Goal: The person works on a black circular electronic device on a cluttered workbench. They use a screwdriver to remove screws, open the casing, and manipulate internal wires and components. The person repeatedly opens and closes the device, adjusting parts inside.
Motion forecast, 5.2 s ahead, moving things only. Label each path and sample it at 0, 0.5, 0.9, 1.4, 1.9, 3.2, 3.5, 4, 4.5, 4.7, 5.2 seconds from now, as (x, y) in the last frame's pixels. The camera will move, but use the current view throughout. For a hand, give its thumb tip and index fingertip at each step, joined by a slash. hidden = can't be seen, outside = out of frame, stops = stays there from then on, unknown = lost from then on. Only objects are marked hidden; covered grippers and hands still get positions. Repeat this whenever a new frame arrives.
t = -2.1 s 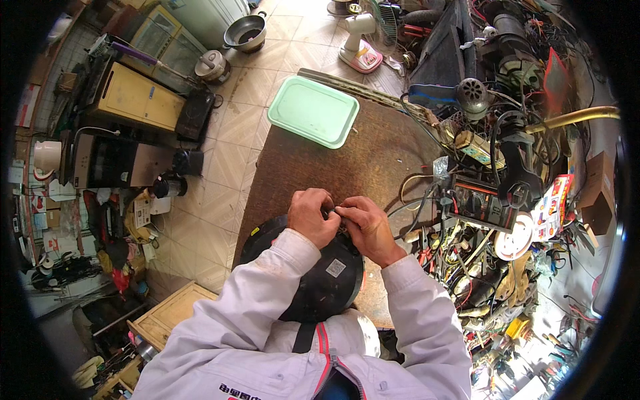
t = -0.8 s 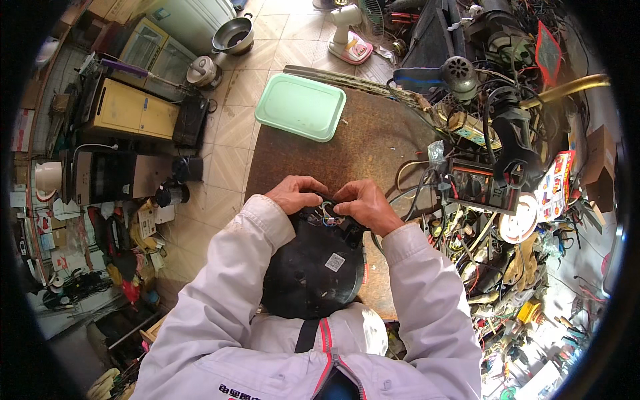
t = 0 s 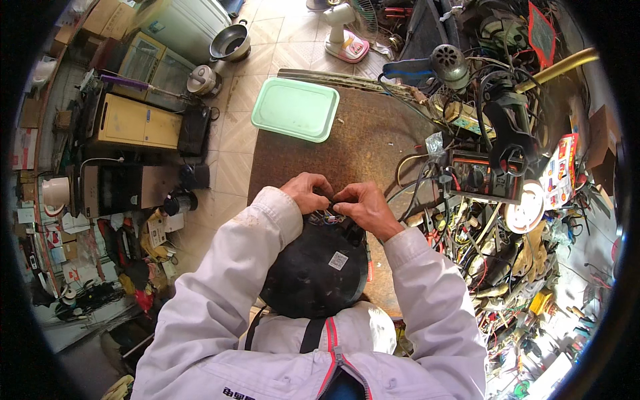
left hand: (324, 205)/(328, 196) (323, 204)/(331, 197) (323, 204)/(330, 194) (323, 203)/(331, 196) (324, 205)/(330, 196) (311, 202)/(316, 193) (313, 202)/(315, 192) (320, 212)/(318, 188) (323, 209)/(311, 183) (316, 205)/(304, 175) (257, 230)/(259, 224)
right hand: (337, 208)/(337, 201) (333, 212)/(340, 201) (334, 211)/(341, 201) (336, 206)/(339, 201) (344, 209)/(341, 201) (363, 221)/(363, 211) (363, 269)/(363, 262) (420, 361)/(424, 359) (390, 350)/(393, 345) (412, 351)/(414, 347) (444, 281)/(446, 275)

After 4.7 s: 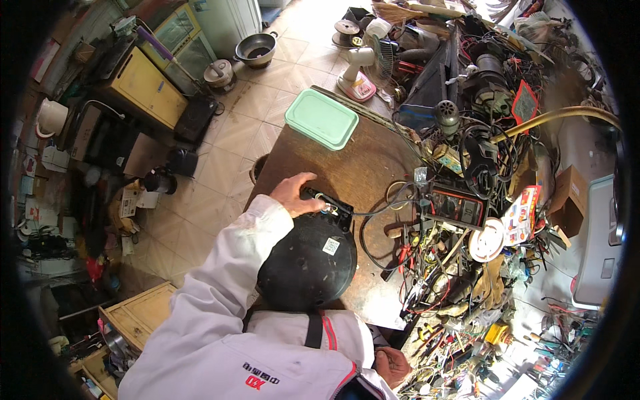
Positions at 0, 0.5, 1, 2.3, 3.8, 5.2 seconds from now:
mint green plastic lid: (321, 119) (321, 119) (321, 119) (321, 119) (321, 119) (349, 117)
left hand: (316, 202)/(308, 177) (250, 217)/(251, 214) (247, 199)/(245, 193) (274, 220)/(268, 205) (279, 214)/(271, 195) (306, 152)/(296, 127)
right hand: (381, 352)/(383, 349) (414, 287)/(415, 285) (404, 251)/(406, 247) (358, 295)/(362, 290) (359, 294)/(362, 288) (340, 124)/(352, 102)

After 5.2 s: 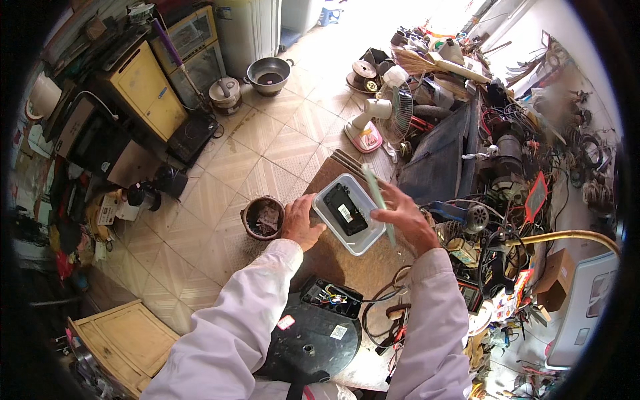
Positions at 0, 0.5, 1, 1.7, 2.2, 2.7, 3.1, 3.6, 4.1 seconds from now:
mint green plastic lid: (379, 204) (391, 234) (396, 240) stops
left hand: (318, 223)/(312, 193) (338, 213)/(340, 212) (336, 216)/(341, 214) (267, 290)/(261, 269) (270, 320)/(260, 291) (317, 243)/(314, 237) (353, 220)/(347, 213) (355, 213)/(348, 208) (288, 287)/(289, 282)
right hand: (371, 215)/(380, 182) (378, 234)/(400, 226) (395, 255)/(415, 245) (336, 368)/(343, 356) (330, 364)/(336, 355) (341, 361)/(334, 361) (333, 364)/(332, 364) (336, 361)/(334, 363) (344, 371)/(343, 370)

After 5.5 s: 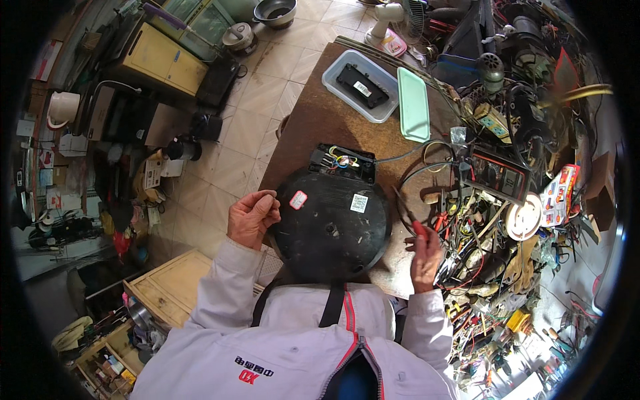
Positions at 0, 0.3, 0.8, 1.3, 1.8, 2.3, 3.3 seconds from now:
red and black screwdriver: (413, 222) (423, 277) (377, 290) (382, 272) (373, 231) (368, 197) (355, 185)
small metal screw: hidden hidden (340, 243) (341, 233) (341, 191) (340, 169) hidden
left hand: (267, 198)/(273, 194) (308, 235)/(316, 232) (331, 233)/(336, 238) (333, 222)/(339, 228) (333, 190)/(351, 197) (343, 190)/(358, 186) (320, 204)/(300, 170)
right hand: (420, 236)/(420, 228) (431, 299)/(436, 279) (380, 310)/(393, 299) (391, 291)/(400, 280) (374, 253)/(391, 230) (376, 214)/(384, 191) (355, 196)/(360, 182)

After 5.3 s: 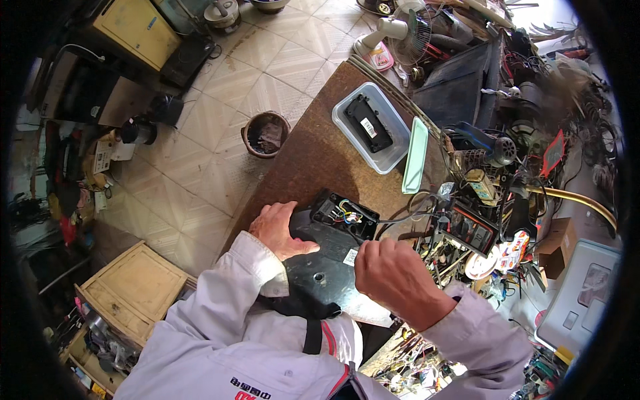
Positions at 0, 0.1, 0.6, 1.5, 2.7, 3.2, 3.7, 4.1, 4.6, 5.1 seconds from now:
red and black screwdriver: (359, 240) (360, 238) (373, 234) (390, 316) (368, 343) (370, 340) (349, 348) (348, 357) (346, 361) (353, 357)
black rectangular cover with label: (368, 124) (368, 124) (368, 124) (368, 124) (364, 145) (365, 139) (366, 131) stops
small metal screw: hidden hidden hidden hidden hidden hidden hidden (315, 332) (325, 330) (333, 322)
left hand: (312, 247)/(290, 203) (314, 248)/(294, 204) (319, 249)/(299, 206) (307, 244)/(289, 205) (376, 136)/(369, 131) (372, 127)/(370, 122) (331, 238)/(334, 231) (308, 323)/(310, 322) (314, 318)/(320, 321) (322, 313)/(334, 318)
right hand: (376, 265)/(381, 264) (378, 261)/(382, 257) (376, 254)/(384, 248) (382, 325)/(395, 309) (365, 348)/(363, 342) (364, 346)/(366, 340) (347, 358)/(353, 345) (346, 366)/(351, 355) (341, 369)/(355, 366) (348, 364)/(367, 364)

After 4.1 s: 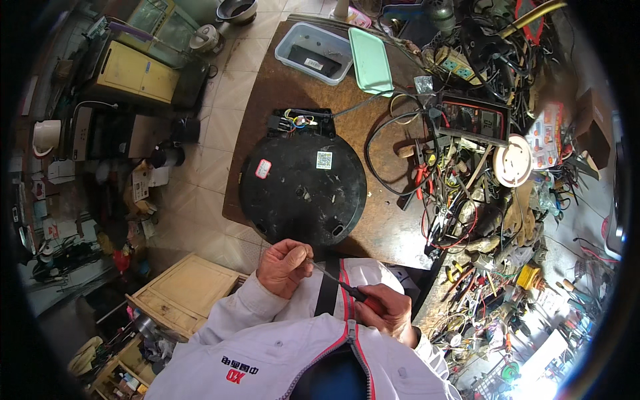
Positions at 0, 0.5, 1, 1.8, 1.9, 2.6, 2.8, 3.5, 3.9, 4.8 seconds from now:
red and black screwdriver: (356, 294) (349, 296) (356, 289) (369, 274) (366, 273) (360, 253) (357, 250) (351, 244) stops
small metal screw: (309, 260) (317, 255) (326, 245) (337, 236) (336, 237) hidden hidden hidden hidden hidden
left hand: (297, 249)/(302, 249) (306, 244)/(313, 248) (317, 240)/(333, 245) (275, 240)/(269, 224) (279, 238)/(276, 219) (283, 235)/(278, 219) (283, 236)/(278, 219) (286, 236)/(279, 220) (288, 236)/(280, 219) (294, 238)/(283, 221)
right hand: (356, 306)/(360, 291) (349, 311)/(358, 300) (356, 302)/(372, 295) (372, 287)/(383, 277) (370, 283)/(381, 273) (363, 265)/(372, 252) (360, 261)/(367, 249) (350, 255)/(357, 246) (359, 259)/(362, 250) (355, 254)/(363, 251)

